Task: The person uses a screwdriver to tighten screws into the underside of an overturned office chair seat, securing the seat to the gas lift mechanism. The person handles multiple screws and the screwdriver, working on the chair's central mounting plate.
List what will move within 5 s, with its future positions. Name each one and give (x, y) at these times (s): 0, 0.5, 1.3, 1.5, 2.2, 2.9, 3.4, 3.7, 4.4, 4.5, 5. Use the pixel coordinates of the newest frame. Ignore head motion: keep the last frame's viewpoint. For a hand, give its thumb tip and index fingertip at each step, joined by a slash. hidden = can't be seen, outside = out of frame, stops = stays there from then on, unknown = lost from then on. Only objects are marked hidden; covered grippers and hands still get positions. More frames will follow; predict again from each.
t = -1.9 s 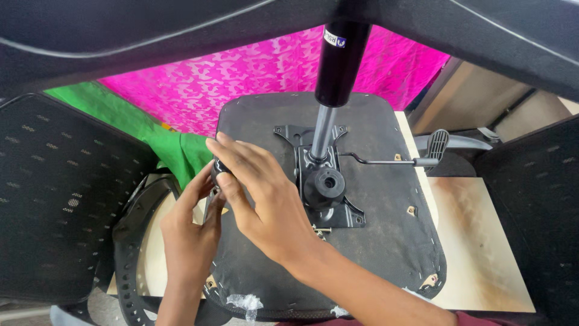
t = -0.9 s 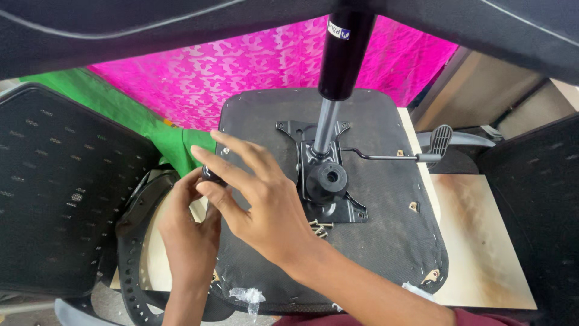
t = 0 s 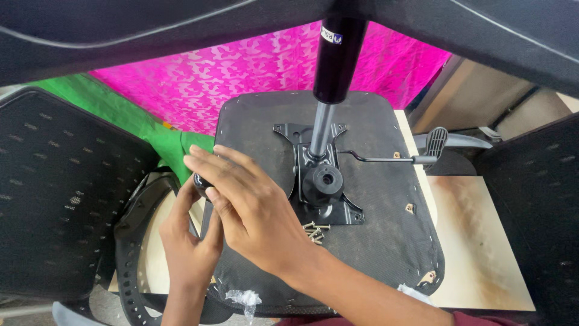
black-handled screwdriver: (201, 184) (205, 181) (201, 180) (203, 182) (202, 172) (197, 175) (202, 173) (198, 175) (206, 169) (209, 177) (207, 177)
right hand: (210, 191)/(189, 157) (207, 191)/(196, 151) (210, 190)/(194, 154) (199, 192)/(189, 158) (200, 179)/(186, 138) (199, 182)/(186, 148) (204, 178)/(192, 144) (194, 180)/(184, 150) (201, 182)/(195, 143) (198, 185)/(193, 152) (195, 187)/(193, 154)

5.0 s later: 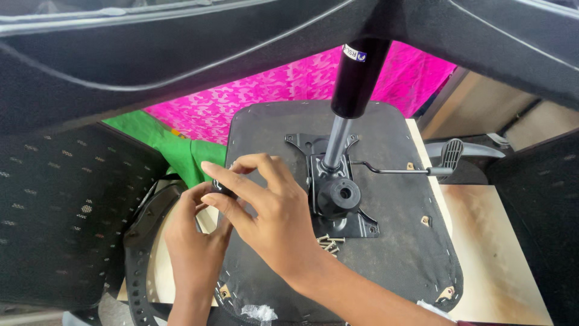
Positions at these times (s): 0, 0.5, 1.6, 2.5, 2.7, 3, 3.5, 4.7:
left hand: (232, 208)/(210, 185) (237, 211)/(213, 183) (237, 209)/(217, 177) (239, 208)/(211, 172) (233, 205)/(217, 176) (239, 205)/(217, 176) (234, 203)/(215, 182) (233, 202)/(220, 172)
right hand: (212, 200)/(210, 167) (213, 202)/(205, 173) (213, 199)/(203, 162) (219, 196)/(210, 165) (226, 193)/(214, 157) (221, 192)/(215, 152) (223, 195)/(216, 154) (233, 190)/(223, 147)

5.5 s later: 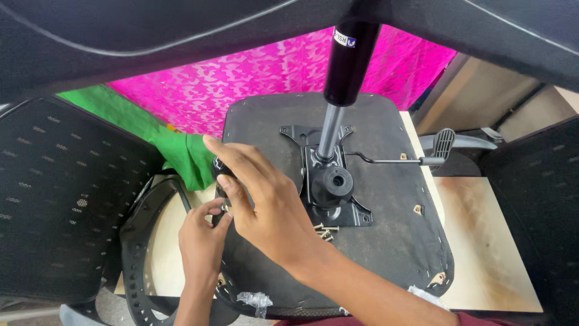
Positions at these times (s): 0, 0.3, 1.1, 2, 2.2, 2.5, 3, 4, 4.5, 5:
black-handled screwdriver: (221, 177) (216, 179) (216, 180) (212, 176) (215, 174) (213, 176) (215, 172) (217, 176) (244, 163) (277, 147)
left hand: (230, 215)/(220, 202) (229, 213)/(220, 207) (230, 214)/(221, 206) (229, 216)/(221, 211) (229, 214)/(219, 211) (230, 216)/(221, 207) (229, 215)/(222, 205) (229, 216)/(221, 206) (230, 210)/(222, 210) (231, 208)/(218, 216)
right hand: (220, 182)/(210, 145) (210, 184)/(194, 153) (208, 189)/(199, 155) (208, 181)/(193, 144) (210, 188)/(204, 146) (217, 178)/(204, 140) (213, 178)/(204, 145) (206, 188)/(201, 154) (237, 161)/(235, 129) (276, 138)/(276, 110)

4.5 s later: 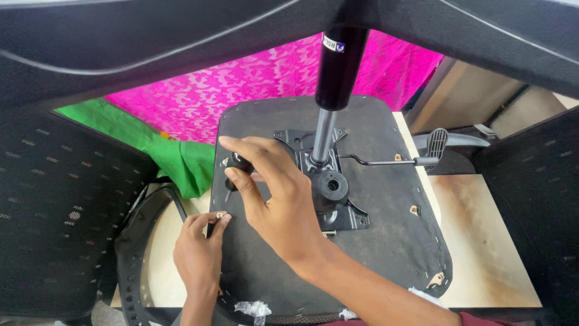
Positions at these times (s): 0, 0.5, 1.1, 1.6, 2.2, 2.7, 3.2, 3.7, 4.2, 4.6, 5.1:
black-handled screwdriver: (236, 172) (270, 155) (286, 157) (278, 154) (274, 155) (276, 156) (276, 156) (277, 155) (276, 153) (255, 148) (237, 140)
silver screw: (220, 216) (219, 214) (218, 214) (220, 218) (221, 213) (246, 216) hidden hidden hidden hidden hidden
left hand: (226, 217)/(219, 217) (228, 215)/(215, 224) (230, 215)/(219, 211) (224, 223)/(221, 207) (226, 215)/(222, 210) (248, 224)/(244, 207) (302, 254)/(305, 243) (307, 252)/(308, 244) (263, 209)/(255, 208) (246, 164)/(233, 144) (231, 172)/(217, 158)
right hand: (229, 171)/(225, 138) (268, 146)/(268, 117) (284, 148)/(282, 121) (271, 150)/(263, 125) (267, 163)/(260, 137) (269, 161)/(264, 134) (269, 161)/(263, 136) (269, 160)/(264, 134) (271, 148)/(277, 123) (253, 146)/(259, 124) (231, 131)/(235, 111)

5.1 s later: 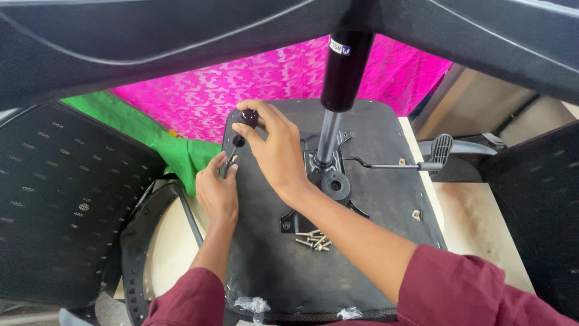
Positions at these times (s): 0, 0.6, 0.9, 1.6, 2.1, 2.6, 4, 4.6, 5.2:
black-handled screwdriver: (242, 134) (242, 132) (236, 132) (229, 130) (224, 128) (227, 130) (228, 129) (227, 134) (234, 137)
right hand: (235, 124)/(240, 105) (234, 125)/(241, 105) (230, 125)/(231, 99) (216, 115)/(215, 86) (211, 128)/(212, 103) (217, 118)/(218, 93) (220, 124)/(224, 94) (223, 128)/(223, 108) (230, 123)/(223, 101)

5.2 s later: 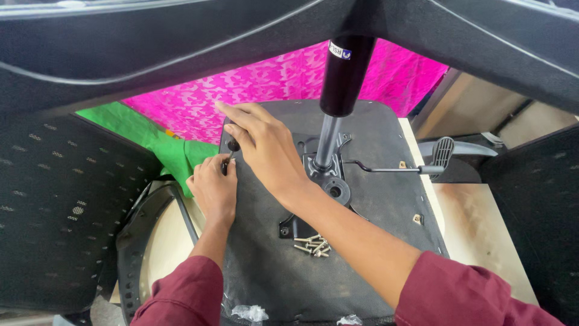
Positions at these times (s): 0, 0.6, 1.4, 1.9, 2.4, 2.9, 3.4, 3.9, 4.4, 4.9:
black-handled screwdriver: (233, 140) (234, 137) (224, 133) (233, 135) (241, 132) (243, 135) (244, 135) (236, 134) (232, 135) (229, 136)
left hand: (232, 161)/(227, 158) (233, 161)/(227, 158) (229, 151)/(214, 128) (238, 153)/(224, 124) (244, 147)/(233, 115) (249, 145)/(237, 117) (252, 145)/(231, 125) (248, 141)/(229, 118) (242, 144)/(225, 118) (241, 144)/(224, 114)
right hand: (230, 127)/(222, 104) (229, 122)/(220, 90) (222, 129)/(217, 101) (239, 130)/(228, 102) (248, 125)/(239, 94) (241, 128)/(242, 94) (245, 133)/(243, 101) (239, 137)/(236, 111) (232, 135)/(225, 105) (223, 131)/(217, 103)

